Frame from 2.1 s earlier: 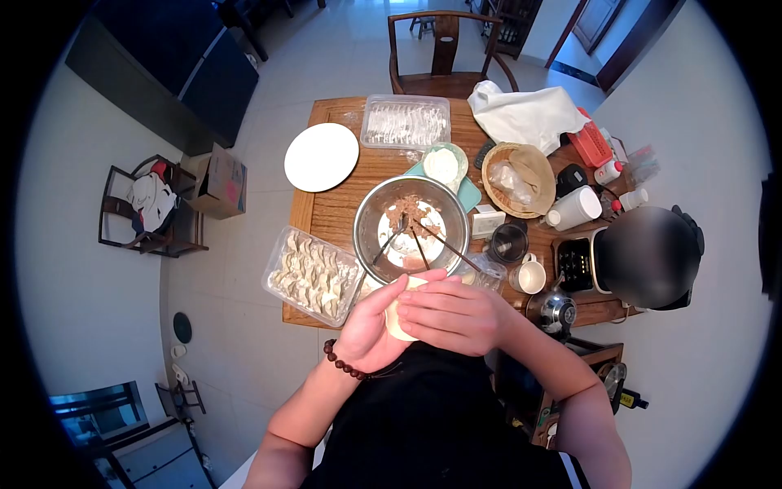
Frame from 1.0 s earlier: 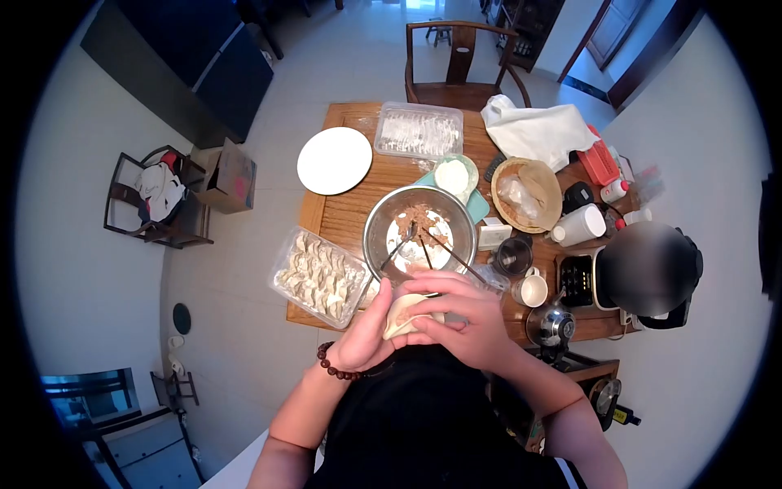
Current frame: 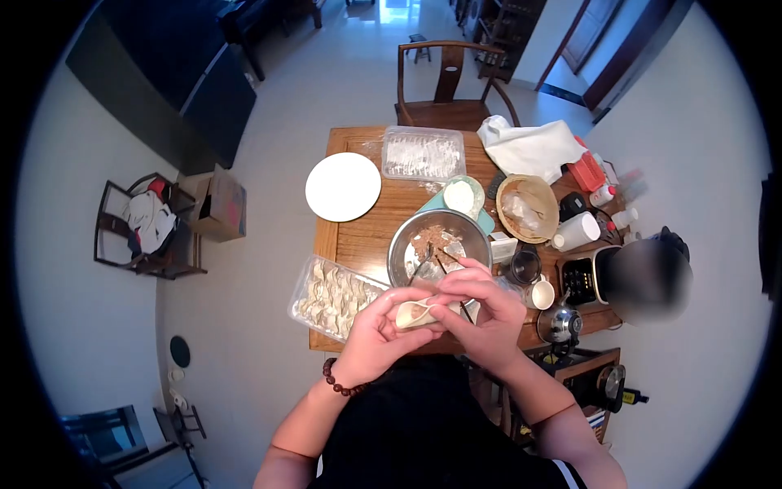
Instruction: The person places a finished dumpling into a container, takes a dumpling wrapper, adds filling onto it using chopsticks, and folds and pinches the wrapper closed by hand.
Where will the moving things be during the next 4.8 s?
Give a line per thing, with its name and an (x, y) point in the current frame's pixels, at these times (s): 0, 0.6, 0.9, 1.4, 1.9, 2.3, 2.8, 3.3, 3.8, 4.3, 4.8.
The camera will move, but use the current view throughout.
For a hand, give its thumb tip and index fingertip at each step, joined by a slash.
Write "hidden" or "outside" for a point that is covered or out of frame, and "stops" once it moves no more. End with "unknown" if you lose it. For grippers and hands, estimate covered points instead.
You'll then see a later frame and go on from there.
pale dumpling wrapper with filling: (417, 314) (356, 327) (352, 330) (360, 310) (362, 310) (358, 311) (351, 313) (349, 319) stops
left hand: (427, 330)/(431, 289) (371, 342)/(380, 315) (362, 340)/(368, 313) (361, 326)/(357, 294) (370, 323)/(364, 292) (367, 322)/(361, 294) (360, 325)/(354, 297) (363, 327)/(355, 296) (345, 326)/(360, 299) (344, 335)/(361, 308) (351, 335)/(360, 300)
right hand: (435, 310)/(441, 290) (364, 332)/(363, 318) (359, 333)/(358, 317) (372, 326)/(399, 289) (378, 318)/(388, 301) (376, 312)/(382, 305) (358, 320)/(376, 290) (363, 316)/(370, 305) (361, 350)/(369, 315) (361, 344)/(367, 325) (354, 331)/(365, 308)

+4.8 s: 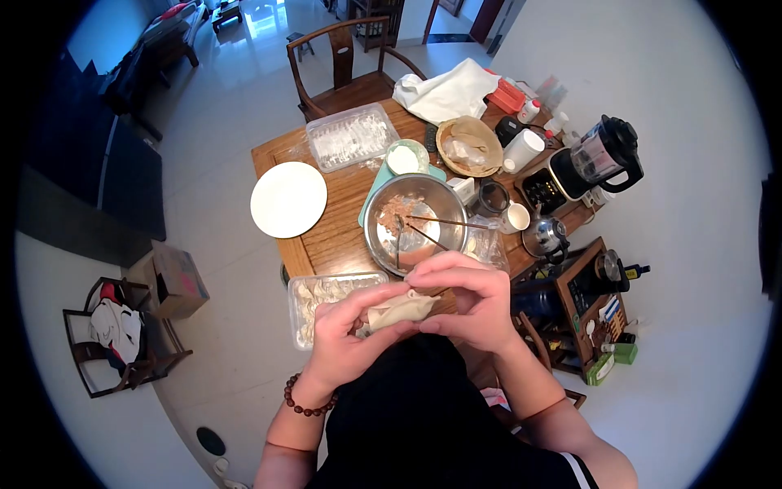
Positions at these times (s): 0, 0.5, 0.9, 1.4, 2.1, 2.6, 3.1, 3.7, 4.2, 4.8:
pale dumpling wrapper with filling: (398, 311) (404, 312) (423, 290) (431, 301) (434, 293) (430, 301) stops
left hand: (405, 322)/(399, 281) (419, 323)/(399, 274) (423, 304)/(411, 273) (426, 309)/(420, 279) (427, 315)/(420, 284) (420, 301)/(418, 289) (427, 300)/(423, 282) (417, 316)/(423, 286) (424, 320)/(428, 295) (431, 309)/(429, 295)
right hand: (414, 313)/(416, 282) (420, 303)/(420, 286) (456, 265)/(412, 232) (452, 250)/(432, 223) (457, 232)/(419, 229) (441, 241)/(404, 242) (444, 240)/(409, 241) (439, 239)/(400, 244) (434, 243)/(397, 252) (429, 245)/(394, 250)

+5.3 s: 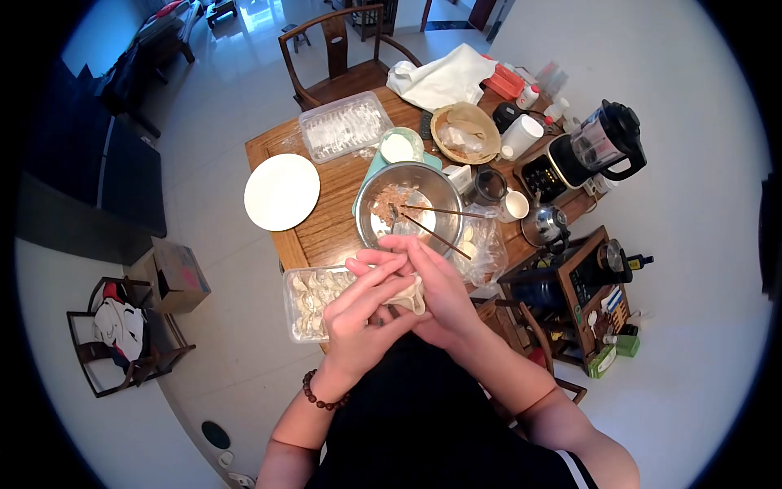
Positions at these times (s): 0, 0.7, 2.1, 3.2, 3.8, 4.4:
pale dumpling wrapper with filling: (409, 295) (413, 294) (417, 297) (489, 203) (494, 195) (476, 193)
left hand: (418, 309)/(408, 273) (417, 302)/(410, 289) (414, 312)/(414, 296) (492, 214)/(483, 198) (499, 219)/(489, 195) (480, 211)/(463, 193)
right hand: (417, 236)/(381, 240) (430, 247)/(396, 245) (411, 246)/(377, 248) (492, 168)/(460, 172) (491, 161)/(464, 164) (489, 168)/(460, 160)

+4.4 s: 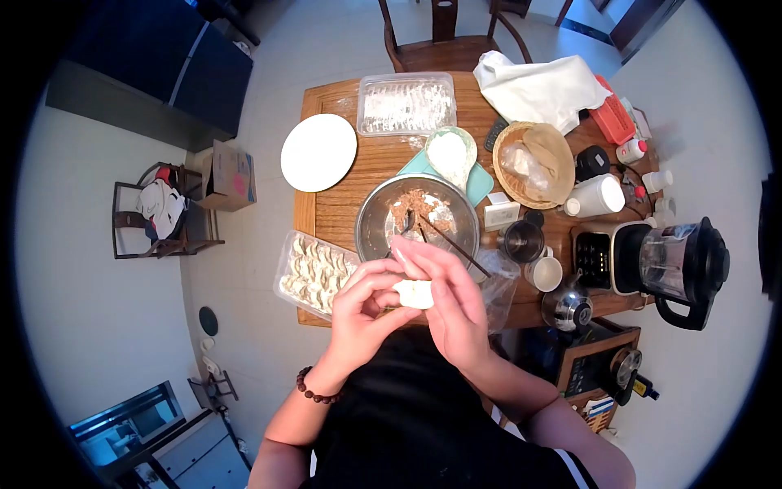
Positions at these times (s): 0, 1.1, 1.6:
pale dumpling wrapper with filling: (414, 293) (401, 334) (334, 346)
left hand: (416, 310)/(407, 281) (391, 344)/(398, 330) (336, 357)/(337, 326)
right hand: (438, 278)/(417, 242) (404, 339)/(404, 329) (347, 359)/(341, 345)

